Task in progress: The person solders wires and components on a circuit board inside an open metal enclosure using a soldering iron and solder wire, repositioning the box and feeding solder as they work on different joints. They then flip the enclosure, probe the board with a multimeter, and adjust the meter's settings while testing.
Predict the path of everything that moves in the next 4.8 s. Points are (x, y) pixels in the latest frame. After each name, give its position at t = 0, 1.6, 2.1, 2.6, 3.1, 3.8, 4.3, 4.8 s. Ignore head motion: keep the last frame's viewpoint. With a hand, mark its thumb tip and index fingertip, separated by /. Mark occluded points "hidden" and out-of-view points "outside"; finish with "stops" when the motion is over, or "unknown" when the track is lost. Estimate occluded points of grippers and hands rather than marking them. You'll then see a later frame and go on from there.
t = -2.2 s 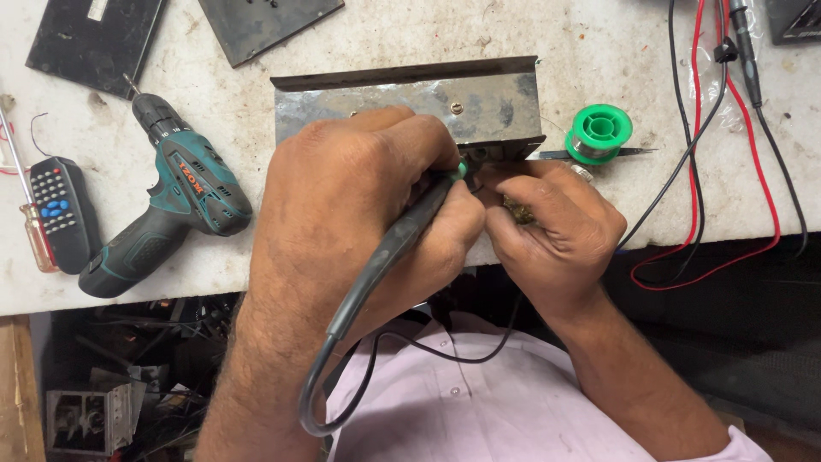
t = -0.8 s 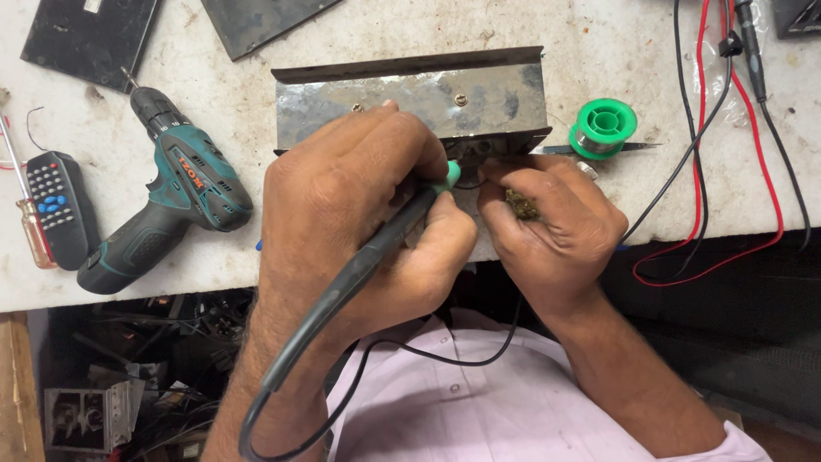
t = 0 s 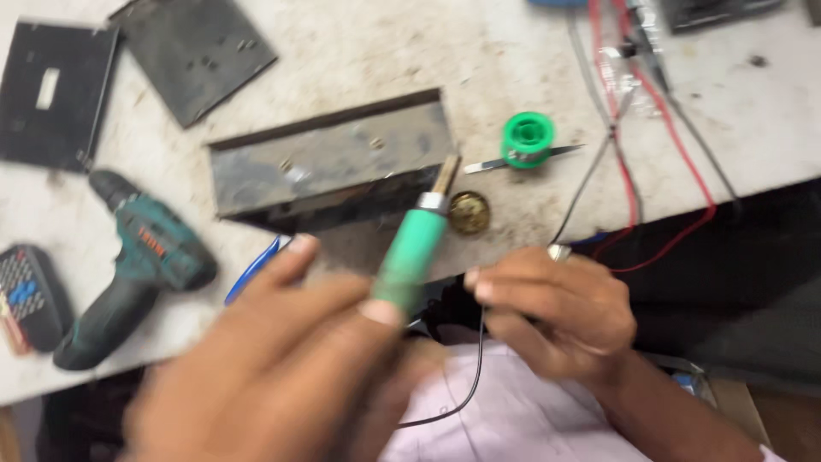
open metal enclosure with circuit board: (333, 167) (333, 167) (320, 176) (356, 149) (371, 165) (373, 170) (377, 171) (372, 177)
left hand: (413, 342)/(394, 313) (432, 319)/(417, 290) (431, 293)/(396, 260) (378, 275)/(345, 241) (399, 280)/(376, 262) (401, 296)/(387, 277) (421, 296)/(383, 257) (335, 287)/(301, 237)

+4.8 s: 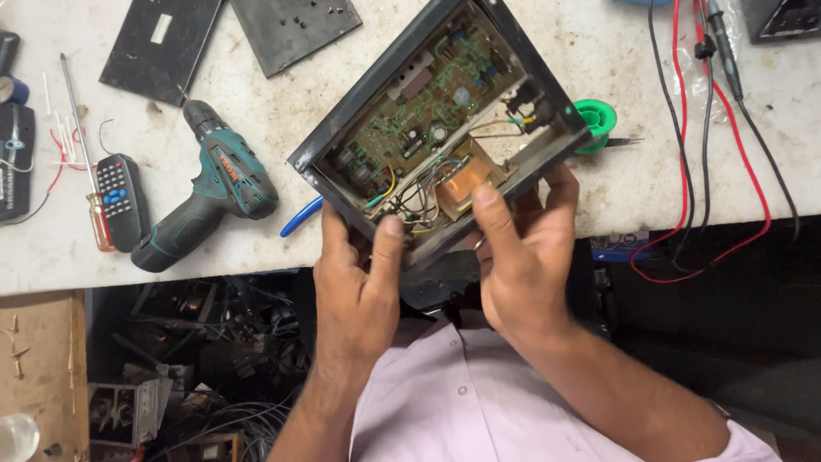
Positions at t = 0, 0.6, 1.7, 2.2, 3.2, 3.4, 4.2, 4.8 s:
open metal enclosure with circuit board: (439, 131) (390, 108) (434, 135) (441, 144) (433, 142) (430, 148) (444, 152) (444, 152)
small round flux tin: hidden (509, 196) (549, 40) stops
green solder wire spool: (594, 124) (594, 124) (618, 69) (625, 69) stops
left hand: (388, 226)/(363, 180) (320, 178)/(343, 163) (365, 161)/(350, 154) (375, 181)/(352, 145) (346, 180)/(342, 164) (353, 176)/(340, 174) (356, 206)/(327, 189) (807, 334)/(789, 311)
right hand: (481, 194)/(527, 140) (494, 219)/(517, 156) (585, 85)/(607, 55) (549, 176)/(537, 162) (522, 179)/(527, 180) (646, 139)/(649, 140) outside outside

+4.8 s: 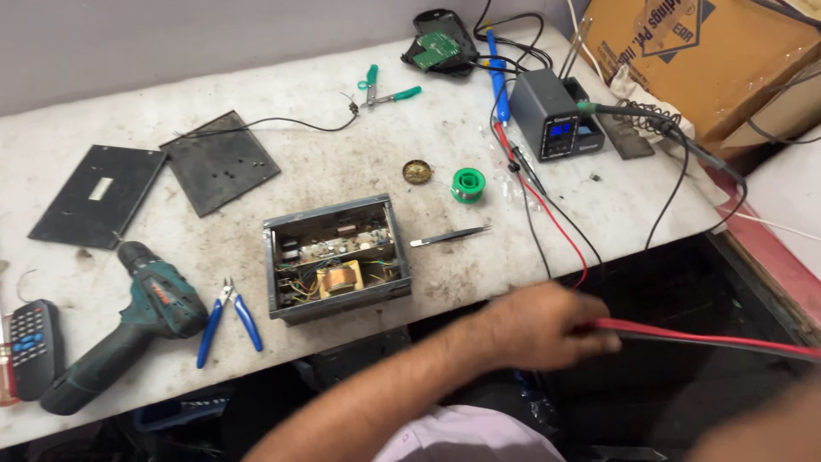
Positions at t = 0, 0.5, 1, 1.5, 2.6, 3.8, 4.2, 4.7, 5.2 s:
blue digital multimeter: hidden hidden hidden (590, 191) (610, 178) (488, 188) (489, 188) (487, 189) (459, 190)
red multimeter probe: (503, 141) hidden hidden hidden hidden (178, 282) (231, 280) (237, 286) (237, 292)
black multimeter probe: (529, 173) (455, 173) (390, 172) (330, 172) hidden (232, 284) (258, 268) (253, 268) (251, 271)

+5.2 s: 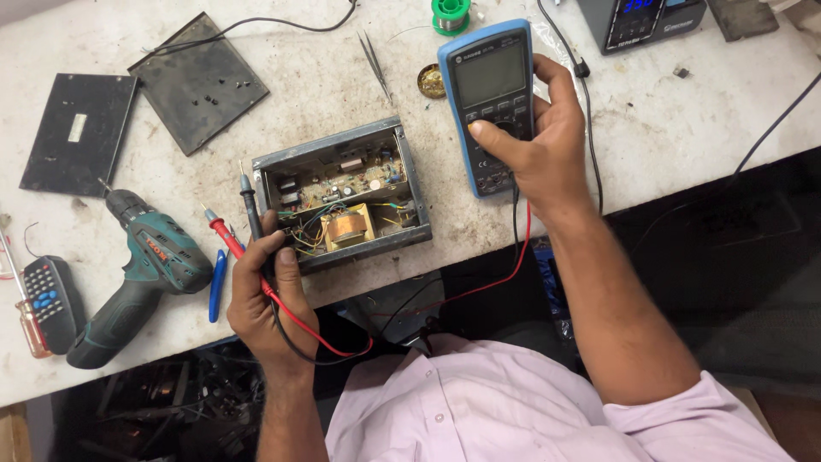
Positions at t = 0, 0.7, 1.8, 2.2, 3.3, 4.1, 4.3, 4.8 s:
open metal enclosure with circuit board: (344, 195) (344, 195) (344, 195) (344, 195) (344, 195) (337, 202) (336, 221) (336, 221)
blue digital multimeter: (490, 107) (500, 106) (504, 86) stops
red multimeter probe: (232, 244) (235, 247) (229, 208) (238, 210) (217, 216) (200, 285) (205, 315) (349, 337)
black multimeter probe: (251, 214) (253, 216) (246, 185) (256, 187) (231, 194) (228, 261) (222, 289) (362, 322)
clear plastic wrapper: hidden hidden hidden hidden (545, 67) (541, 86) stops
left hand: (284, 251)/(278, 232) (295, 256)/(283, 237) (277, 234)/(268, 206) (303, 237)/(285, 210) (270, 237)/(261, 209) (262, 285)/(252, 290) (272, 309)/(249, 309) (405, 399)/(400, 364)
right hand: (479, 126)/(520, 60) (495, 130)/(537, 72) (503, 131)/(525, 125) (501, 116)/(516, 128) (559, 119)/(570, 88) (418, 227)/(427, 214) (437, 254)/(435, 238) (370, 332)/(366, 296)

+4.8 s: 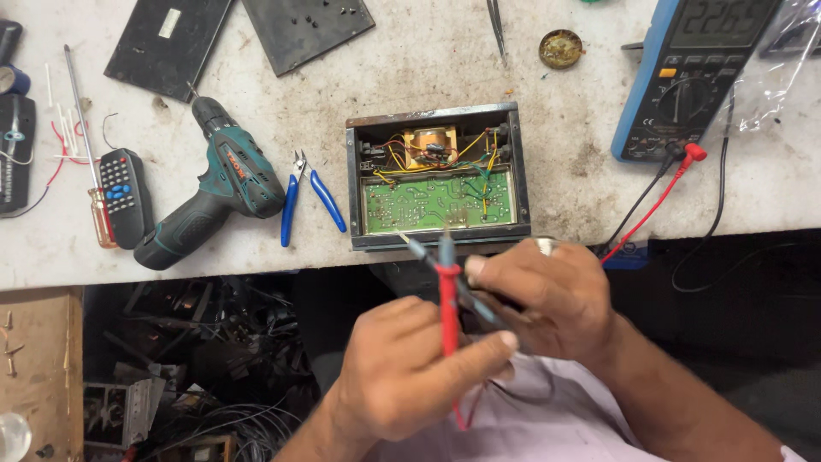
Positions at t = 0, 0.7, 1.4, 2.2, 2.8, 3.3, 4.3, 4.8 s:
red multimeter probe: (448, 302) (360, 274) (386, 241) (399, 238) (389, 212) (389, 214) (390, 244) (386, 243)
black multimeter probe: (459, 290) (601, 161) (508, 202) (509, 217) (810, 105) (796, 80) (522, 184) (505, 215)
left hand: (495, 379)/(505, 343) (382, 268)/(360, 252) (408, 217)/(408, 205) (422, 214)/(421, 197) (410, 207)/(415, 185) (408, 207)/(413, 187) (407, 220)/(404, 201) (412, 214)/(414, 197)
right hand: (464, 302)/(472, 264) (646, 200)/(639, 175) (490, 203)/(498, 187) (484, 209)/(493, 197) (677, 101)/(712, 103) (680, 81)/(715, 102) (496, 248)/(487, 189) (473, 224)/(476, 190)

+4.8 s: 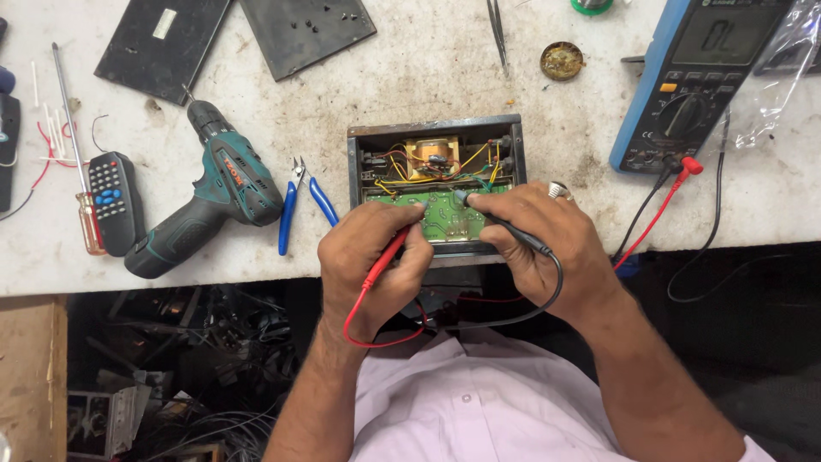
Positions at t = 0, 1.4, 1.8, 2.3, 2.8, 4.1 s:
red multimeter probe: (389, 254) (395, 253) (388, 251) (385, 249) (535, 266) (682, 163)
black multimeter probe: (509, 227) (510, 225) (510, 225) (509, 221) (578, 278) (670, 148)
left hand: (414, 225)/(418, 208) (418, 222)/(420, 206) (413, 221)/(414, 206) (410, 218)/(410, 201) (554, 359)/(565, 268) (499, 360)/(493, 315)
right hand: (477, 236)/(480, 202) (479, 226)/(480, 200) (479, 225)/(481, 201) (498, 234)/(492, 209) (552, 344)/(590, 271) (693, 142)/(705, 109)

